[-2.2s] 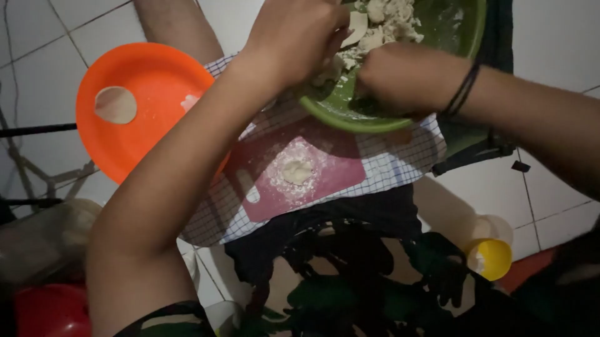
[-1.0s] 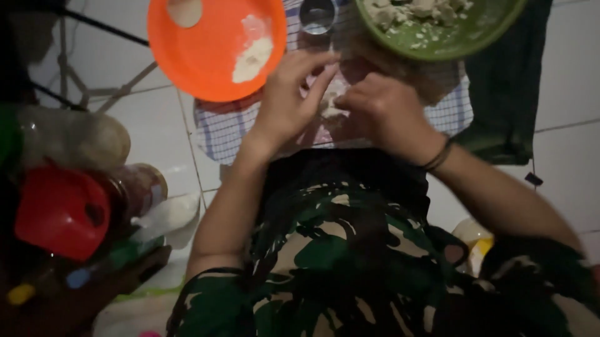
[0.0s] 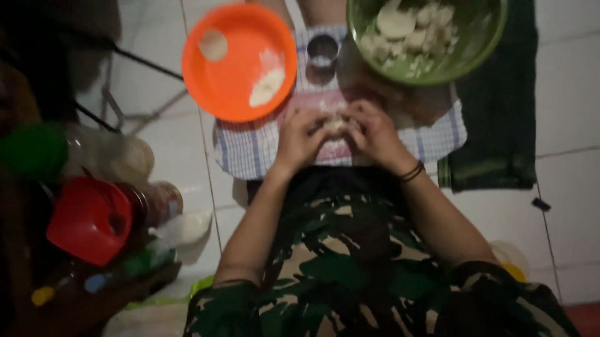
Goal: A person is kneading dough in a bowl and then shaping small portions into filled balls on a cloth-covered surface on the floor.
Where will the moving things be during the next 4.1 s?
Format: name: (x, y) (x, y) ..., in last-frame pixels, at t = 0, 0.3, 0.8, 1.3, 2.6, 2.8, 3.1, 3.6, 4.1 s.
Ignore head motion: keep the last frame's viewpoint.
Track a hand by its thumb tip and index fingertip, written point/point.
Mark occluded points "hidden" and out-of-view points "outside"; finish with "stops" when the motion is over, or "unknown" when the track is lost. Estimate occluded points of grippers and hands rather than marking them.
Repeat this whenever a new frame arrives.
small white dough ball: (335, 125) (332, 123) (337, 125) (338, 109) (338, 111) (336, 115) (335, 120) (329, 111) (332, 124)
left hand: (333, 132)/(331, 117) (335, 132)/(332, 120) (334, 124)/(329, 126) (336, 114)/(331, 105) (335, 121)/(335, 103) (335, 123)/(335, 110) (341, 126)/(338, 117) (328, 108)/(325, 97) (326, 124)/(321, 118)
right hand: (346, 127)/(341, 115) (340, 129)/(339, 122) (347, 123)/(344, 123) (342, 109)/(340, 95) (344, 107)/(341, 103) (338, 116)/(341, 106) (337, 120)/(342, 117) (331, 126)/(336, 91) (332, 132)/(334, 115)

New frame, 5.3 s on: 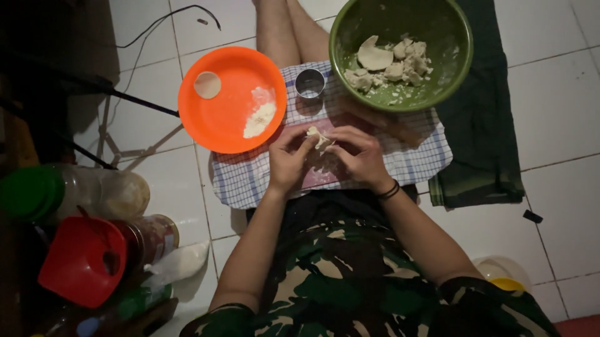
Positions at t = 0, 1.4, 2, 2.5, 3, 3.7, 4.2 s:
left hand: (316, 135)/(309, 123) (323, 147)/(321, 135) (322, 147)/(318, 139) (317, 134)/(314, 129) (326, 142)/(319, 127) (325, 146)/(319, 139) (326, 142)/(323, 139)
right hand: (325, 149)/(327, 139) (324, 144)/(323, 130) (321, 144)/(323, 137) (328, 135)/(321, 130) (323, 143)/(321, 136) (326, 150)/(325, 140) (324, 145)/(323, 136)

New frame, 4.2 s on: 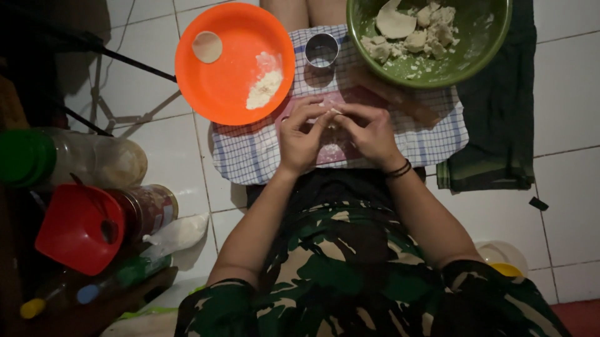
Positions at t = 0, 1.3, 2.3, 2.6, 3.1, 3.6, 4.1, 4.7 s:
left hand: (336, 115)/(332, 111) (325, 116)/(321, 97) (333, 114)/(322, 92) (327, 106)/(323, 95) (334, 117)/(329, 99) (331, 120)/(327, 109) (333, 118)/(332, 110) (334, 121)/(331, 114)
right hand: (332, 119)/(332, 109) (333, 131)/(332, 105) (341, 115)/(335, 90) (323, 123)/(332, 90) (335, 119)/(336, 102) (334, 120)/(335, 112) (337, 118)/(337, 109) (334, 124)/(336, 118)

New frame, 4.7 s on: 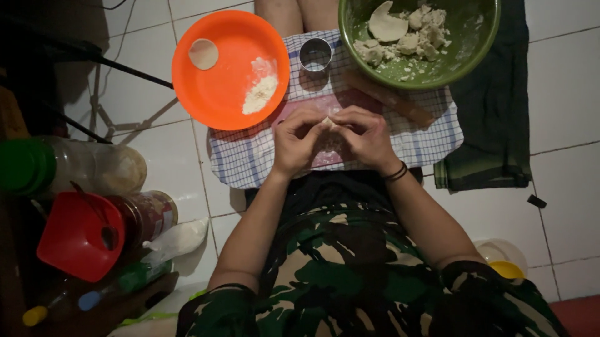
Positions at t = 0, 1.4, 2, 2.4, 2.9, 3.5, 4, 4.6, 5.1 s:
left hand: (330, 126)/(327, 119) (329, 126)/(323, 109) (332, 124)/(329, 119) (319, 112)/(316, 104) (334, 123)/(330, 111) (337, 125)/(329, 105) (326, 123)/(323, 117) (327, 122)/(325, 106) (330, 122)/(326, 121)
right hand: (330, 129)/(332, 123) (331, 124)/(330, 110) (332, 127)/(331, 119) (327, 124)/(331, 98) (334, 125)/(336, 112) (338, 116)/(339, 99) (330, 124)/(332, 119) (334, 121)/(328, 99) (330, 128)/(325, 117)

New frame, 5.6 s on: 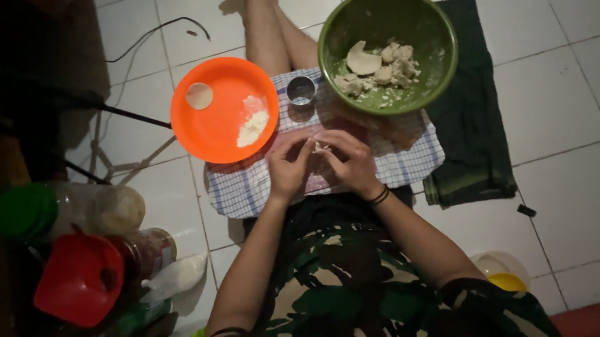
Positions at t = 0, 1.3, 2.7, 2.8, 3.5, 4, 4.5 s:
small white dough ball: (320, 147) (307, 140) stops
left hand: (314, 140)/(310, 131) (302, 143)/(298, 133) (303, 148)/(302, 138) stops
right hand: (316, 152)/(317, 139) (324, 146)/(323, 148) (393, 54)/(398, 53) (392, 54)/(399, 53) (391, 52)/(398, 56) (395, 51)/(390, 53) (387, 45)/(403, 55)

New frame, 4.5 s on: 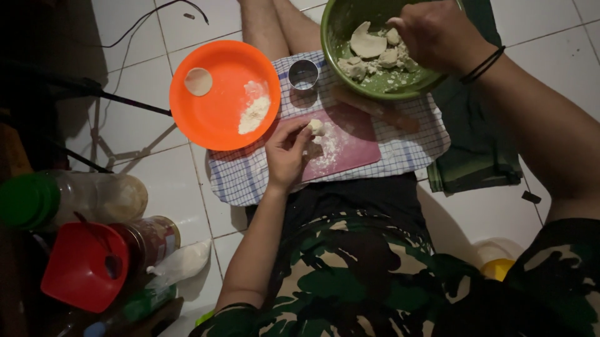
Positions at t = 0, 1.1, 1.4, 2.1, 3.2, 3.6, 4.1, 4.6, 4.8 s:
left hand: (309, 133)/(309, 123) (310, 133)/(309, 122) (310, 133)/(310, 122) (311, 132)/(310, 123) (311, 130)/(310, 121) (304, 128)/(301, 110) (313, 128)/(308, 114) (319, 133)/(313, 127) (316, 123)/(313, 116)
right hand: (395, 21)/(411, 32) (395, 21)/(395, 26) (403, 26)/(400, 22) (406, 25)/(399, 24) (400, 28)/(408, 29) (342, 99)/(349, 93) (316, 133)/(318, 116) (324, 133)/(321, 130) (318, 131)/(319, 118)

